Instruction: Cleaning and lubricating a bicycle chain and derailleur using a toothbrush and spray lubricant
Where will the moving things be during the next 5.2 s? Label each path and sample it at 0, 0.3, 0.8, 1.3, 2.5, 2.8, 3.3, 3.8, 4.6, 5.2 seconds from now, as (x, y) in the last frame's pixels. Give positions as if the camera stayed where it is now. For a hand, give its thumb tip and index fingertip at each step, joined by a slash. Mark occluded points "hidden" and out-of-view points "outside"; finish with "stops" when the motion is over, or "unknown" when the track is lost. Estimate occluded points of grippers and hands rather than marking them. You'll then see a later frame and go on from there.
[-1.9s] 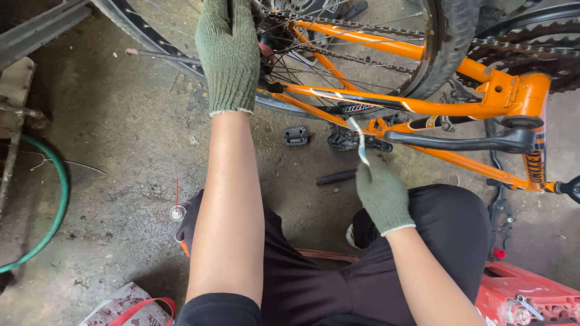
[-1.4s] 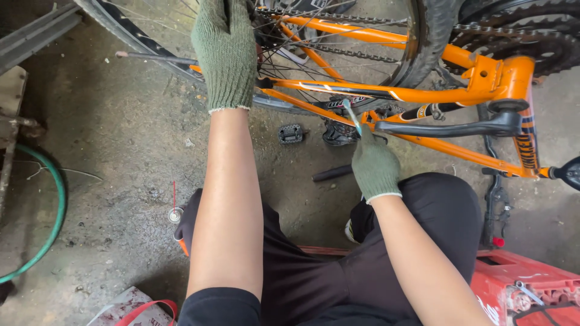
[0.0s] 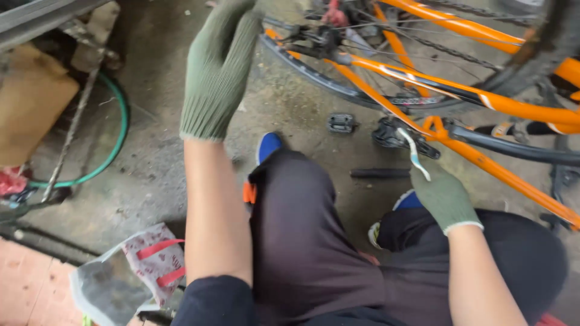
white and teal toothbrush: (413, 155) (410, 140) (355, 134) (377, 128) (421, 116) (412, 120) (410, 121) (408, 121) stops
spray lubricant can with red straw: (221, 171) (221, 171) (219, 170) (187, 128) (330, 134) (343, 136) stops
left hand: (250, 12)/outside (177, 161)/(163, 158) (228, 164)/(212, 163) (190, 132)/(143, 119) (349, 128)/(327, 85) (358, 140)/(337, 89) (369, 131)/(351, 95) (368, 128)/(354, 99) (369, 123)/(350, 94) (369, 123)/(346, 95)
right hand: (408, 166)/(415, 164) (400, 161)/(406, 161) (373, 138)/(373, 141) (387, 147)/(369, 148) (417, 142)/(417, 150) (413, 141)/(414, 152) (412, 140)/(412, 157) (411, 133)/(414, 157) (413, 130)/(420, 157) (411, 129)/(414, 157)

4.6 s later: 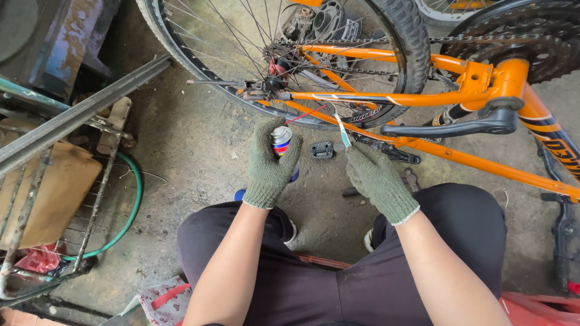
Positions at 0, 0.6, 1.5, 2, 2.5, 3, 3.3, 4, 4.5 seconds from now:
left hand: (301, 137)/(280, 119) (302, 137)/(279, 121) (303, 141)/(285, 124) (300, 139)/(282, 124) (306, 144)/(289, 125) (308, 143)/(293, 124) (305, 145)/(291, 124) (304, 141)/(284, 123) (307, 143)/(290, 122)
right hand: (351, 137)/(362, 158) (349, 137)/(359, 159) (351, 137)/(361, 158) (352, 141)/(360, 161) (353, 143)/(360, 162) (355, 145)/(360, 163) (357, 146)/(361, 164) (356, 150)/(359, 167) (359, 154)/(359, 170)

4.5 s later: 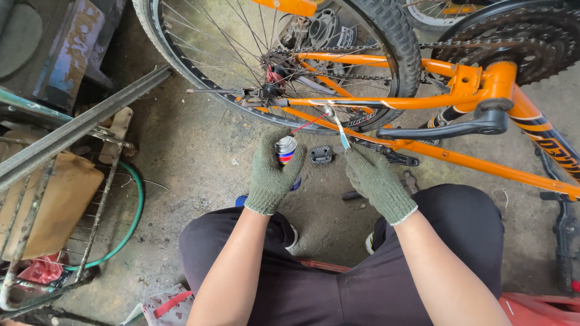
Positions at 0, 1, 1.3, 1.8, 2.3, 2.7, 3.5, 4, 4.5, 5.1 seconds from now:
white and teal toothbrush: (342, 133) (330, 149) (335, 141) (337, 141) (330, 141) (340, 142) (327, 138) (322, 140) (329, 140) (329, 139)
spray lubricant can with red straw: (288, 156) (237, 121) (227, 120) (222, 117) (218, 116) (211, 114) (184, 170) (211, 195) (216, 205) (221, 213)
left hand: (305, 150)/(288, 129) (253, 116)/(227, 100) (247, 120)/(222, 105) (243, 116)/(220, 104) (242, 112)/(221, 97) (236, 108)/(213, 94) (188, 158)/(170, 161) (220, 187)/(202, 188) (224, 200)/(207, 200) (228, 213)/(216, 211)
right hand: (357, 159)/(358, 175) (335, 165)/(339, 169) (338, 155)/(340, 154) (338, 157)/(339, 163) (336, 158)/(342, 144) (345, 162)/(351, 144) (333, 158)/(336, 141) (329, 162)/(333, 145) (332, 158)/(338, 142) (340, 159)/(342, 166)

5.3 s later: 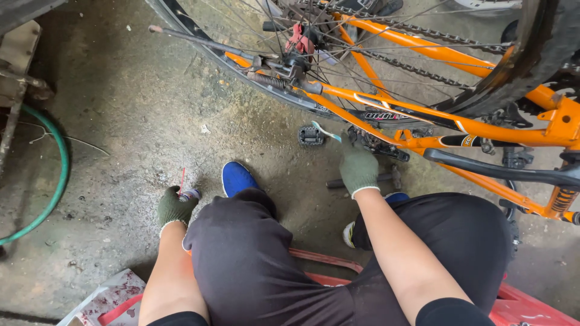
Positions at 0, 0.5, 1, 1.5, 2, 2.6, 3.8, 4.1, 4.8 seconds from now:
white and teal toothbrush: (330, 134) (337, 144) (325, 150) (323, 130) (331, 121) (333, 120) (327, 125) (329, 121) (344, 133)
left hand: (198, 194)/(179, 189) (175, 100)/(134, 88) outside outside outside outside outside outside outside
right hand: (344, 152)/(346, 133) (348, 166)/(353, 165) (346, 173)/(343, 160) (341, 148)/(335, 132) (352, 144)/(348, 128) (350, 145)/(346, 123) (330, 144)/(333, 139) (331, 142)/(335, 137) (342, 154)/(345, 150)

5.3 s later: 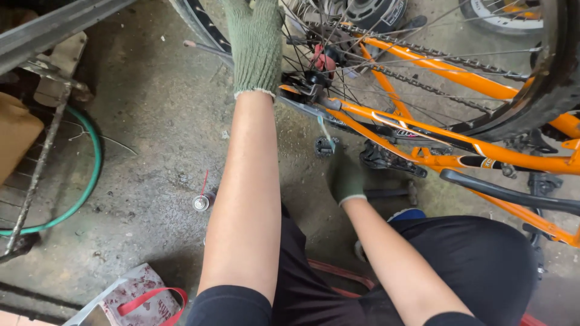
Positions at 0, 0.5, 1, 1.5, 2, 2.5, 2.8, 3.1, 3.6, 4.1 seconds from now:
white and teal toothbrush: (328, 137) (333, 139) (332, 141) (335, 138) (329, 136) (334, 135) (322, 138) (321, 126) (325, 128) (327, 129)
right hand: (336, 161)/(337, 150) (341, 163)/(343, 150) (344, 166)/(346, 145) (336, 162)/(342, 147) (329, 153)/(329, 151) (331, 148)/(332, 147) (323, 156)/(322, 161) (320, 142)/(323, 140) (331, 151)/(337, 137) (330, 149)/(332, 147)

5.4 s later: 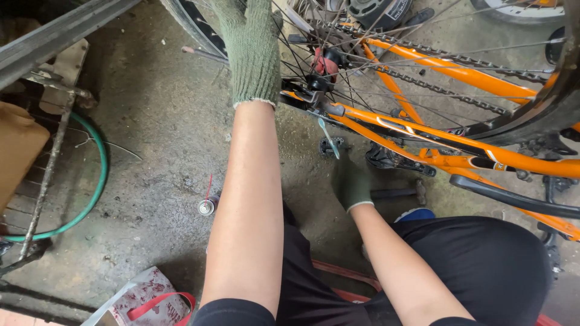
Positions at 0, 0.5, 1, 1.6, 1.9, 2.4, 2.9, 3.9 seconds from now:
white and teal toothbrush: (330, 141) (320, 134) (317, 132) (320, 125) (307, 134) (331, 135) (320, 137) (340, 133)
left hand: outside outside outside (242, 52)/(223, 35) (257, 20)/(230, 0) outside outside (235, 66)/(208, 48)
right hand: (338, 162)/(344, 153) (322, 150)/(324, 148) (318, 145)/(319, 142) (318, 139)/(316, 144) (313, 151)/(311, 147) (337, 152)/(339, 142) (326, 150)/(329, 149) (349, 151)/(351, 147)

